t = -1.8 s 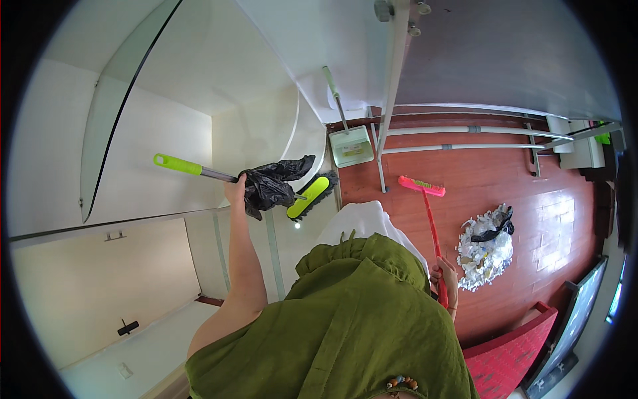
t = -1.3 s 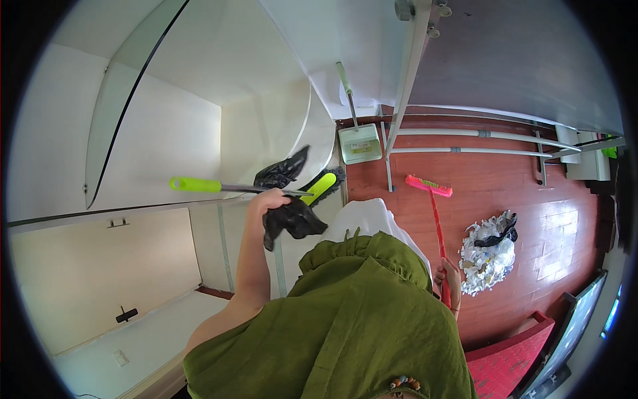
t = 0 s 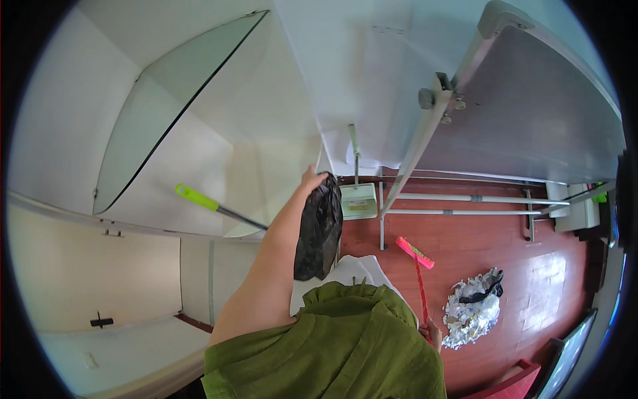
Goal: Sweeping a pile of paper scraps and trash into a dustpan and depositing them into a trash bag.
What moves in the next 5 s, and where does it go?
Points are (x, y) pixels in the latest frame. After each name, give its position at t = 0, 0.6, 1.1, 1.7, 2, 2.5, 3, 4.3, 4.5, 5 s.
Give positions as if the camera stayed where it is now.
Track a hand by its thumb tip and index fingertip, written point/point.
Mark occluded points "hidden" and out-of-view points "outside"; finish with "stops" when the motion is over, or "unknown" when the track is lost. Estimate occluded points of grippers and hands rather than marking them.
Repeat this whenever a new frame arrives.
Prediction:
red broom with pink head: (421, 284) (422, 303) (431, 314) (438, 328) (446, 349) (478, 356) (514, 342) (525, 330) (525, 326) (510, 330)
pale green long-handled dustpan: (358, 199) (358, 199) (372, 209) (365, 263) (393, 279) (454, 280) (478, 264) (485, 279) (478, 294) (481, 301)
black trash bag: (319, 227) (350, 189) (352, 210) (349, 275) (376, 287) (436, 276) (460, 262) (490, 275) (484, 294) (482, 320)
left hand: (327, 174)/(313, 163) (352, 145)/(344, 149) (346, 192)/(341, 198) (345, 253)/(343, 252) (384, 255)/(382, 255) (462, 247)/(459, 250) (483, 233)/(482, 240) (477, 286)/(479, 276) (474, 307)/(474, 296) (481, 318)/(477, 308)
right hand: (428, 318)/(427, 323) (420, 343)/(417, 344) (430, 342)/(426, 345) (435, 352)/(432, 356) (429, 370)/(428, 365) (453, 375)/(455, 369) (502, 359)/(499, 355) (519, 340)/(517, 340) (519, 334)/(517, 334) (496, 348)/(495, 349)

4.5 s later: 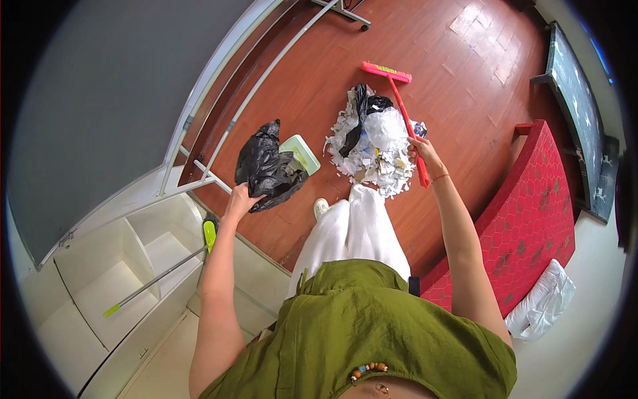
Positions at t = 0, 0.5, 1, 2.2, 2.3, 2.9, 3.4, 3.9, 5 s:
red broom with pink head: (407, 120) (399, 139) (369, 195) (380, 205) (379, 205) (382, 176) (339, 74) (282, 23) (276, 14)
pale green long-handled dustpan: (300, 156) (312, 156) hidden hidden hidden (329, 128) (291, 138) (260, 135) (247, 111)
black trash bag: (268, 170) (301, 188) (320, 182) (322, 177) (322, 176) (327, 156) (311, 157) (269, 165) (230, 158)
pile of paper scraps and trash: (377, 143) (377, 143) (392, 153) (386, 148) stops
crumpled black plastic scrap: (359, 118) (359, 118) hidden (345, 151) (346, 151) (340, 134) stops
left hand: (264, 195)/(252, 188) (290, 192)/(277, 187) (310, 185)/(301, 182) (318, 190)/(309, 187) (320, 190)/(311, 187) (329, 173)/(316, 172) (331, 196)/(319, 197) (265, 206)/(267, 207) (185, 131)/(198, 128)
right hand: (408, 137)/(408, 139) (401, 177)/(404, 177) (387, 252)/(389, 249) (410, 264)/(413, 260) (412, 264)/(415, 260) (409, 243)/(413, 241) (342, 65)/(341, 69) outside (348, 123)/(349, 126)

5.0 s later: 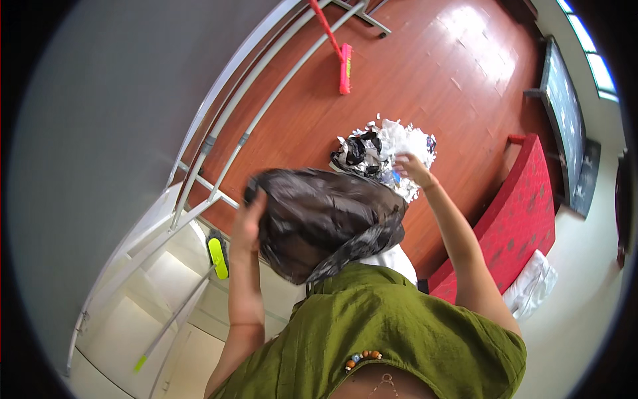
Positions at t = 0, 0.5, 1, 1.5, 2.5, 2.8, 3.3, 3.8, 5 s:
pale green long-handled dustpan: (341, 166) (391, 201) (399, 215) (414, 224) (433, 246) (435, 242) (428, 241) (470, 258) (462, 255)
black trash bag: (327, 221) (266, 134) (312, 139) (307, 151) (342, 170) (355, 144) (374, 144) (392, 154) (363, 185)
crumpled black plastic scrap: (357, 151) (357, 151) (357, 151) (363, 171) (386, 160) (370, 183) (357, 192) (352, 195) hidden
left hand: (259, 188)/(262, 176) (132, 107)/(160, 86) (278, 148)/(269, 131) (291, 132)/(293, 127) (356, 142)/(339, 145) (368, 130)/(349, 134) (392, 154)/(390, 136) (351, 176)/(368, 176) (358, 145)/(356, 146)
right hand: (396, 157)/(394, 157) (398, 210)/(367, 215) (385, 227)/(379, 236) (379, 299)/(377, 306) (373, 356)/(376, 363) (385, 366)/(391, 372) (389, 376)/(396, 369) (420, 342)/(422, 342) (393, 312)/(397, 317)

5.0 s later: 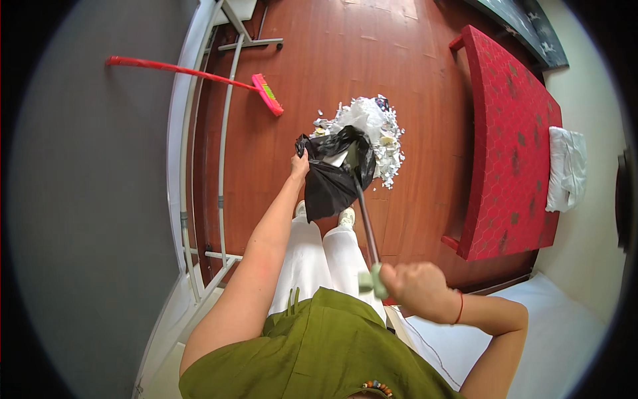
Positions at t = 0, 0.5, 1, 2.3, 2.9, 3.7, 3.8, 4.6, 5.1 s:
pale green long-handled dustpan: (348, 162) (307, 163) (288, 164) (259, 175) (383, 198) (425, 197) (424, 188) (413, 149) (413, 143)
black trash bag: (332, 178) (318, 179) (317, 173) (278, 182) (306, 173) (292, 188) (290, 188) (300, 185) (298, 177)
left hand: (304, 147)/(304, 149) (290, 164)/(294, 166) (297, 165)/(298, 170) (265, 185)/(269, 188) (256, 173)/(259, 176) (231, 178)/(234, 182) (228, 179)/(231, 183) (238, 175)/(240, 179) (242, 171)/(242, 175)
right hand: (394, 279)/(400, 281) (358, 294)/(362, 288) (374, 279)/(374, 278) (432, 294)/(446, 299) (525, 309)/(532, 301) (470, 231)/(473, 236) (470, 224)/(474, 227) (450, 173)/(453, 178) (447, 176)/(453, 184)

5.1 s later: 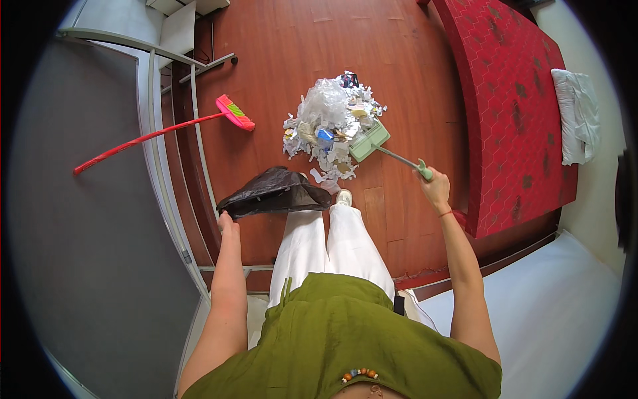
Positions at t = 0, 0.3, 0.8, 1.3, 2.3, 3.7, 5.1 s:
pale green long-handled dustpan: (369, 142) (378, 144) (382, 144) (372, 132) (349, 132) (304, 183) (274, 195)
black trash bag: (274, 194) (279, 196) (288, 196) (289, 191) (276, 182) (274, 178) (284, 183)
pile of paper scraps and trash: (332, 124) (332, 124) (335, 122) (330, 116) (317, 118) stops
left hand: (221, 205)/(224, 207) (227, 198)/(228, 201) (227, 195)/(233, 193) (226, 196)/(236, 192) (218, 183)/(231, 175) (250, 146)/(264, 146) (244, 135)/(257, 139)
right hand: (415, 171)/(426, 177) (425, 202)/(432, 206) (404, 135)/(412, 136) (410, 159)/(420, 165) (420, 244)/(425, 245) (445, 374)/(465, 373) (432, 376)/(438, 385)

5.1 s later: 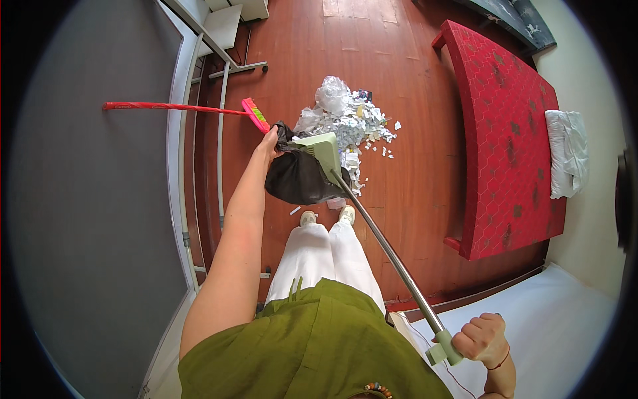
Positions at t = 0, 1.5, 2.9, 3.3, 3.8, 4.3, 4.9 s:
pale green long-handled dustpan: (321, 155) (230, 188) (311, 206) (350, 259) (333, 246) (317, 172) (319, 147)
black trash bag: (302, 177) (284, 185) (260, 191) (242, 205) (242, 200) (247, 182) (257, 169)
left hand: (275, 124)/(286, 131) (264, 174)/(270, 178) (216, 199)/(229, 197) (196, 208)/(208, 204) (200, 202)/(210, 199) (208, 186)/(219, 186) (216, 176)/(227, 179)
right hand: (461, 341)/(472, 344) (297, 268)/(295, 274) (438, 365)/(447, 366) (381, 302)/(386, 307) (357, 280)/(360, 285) (348, 199)/(352, 205) (369, 146)/(375, 158)

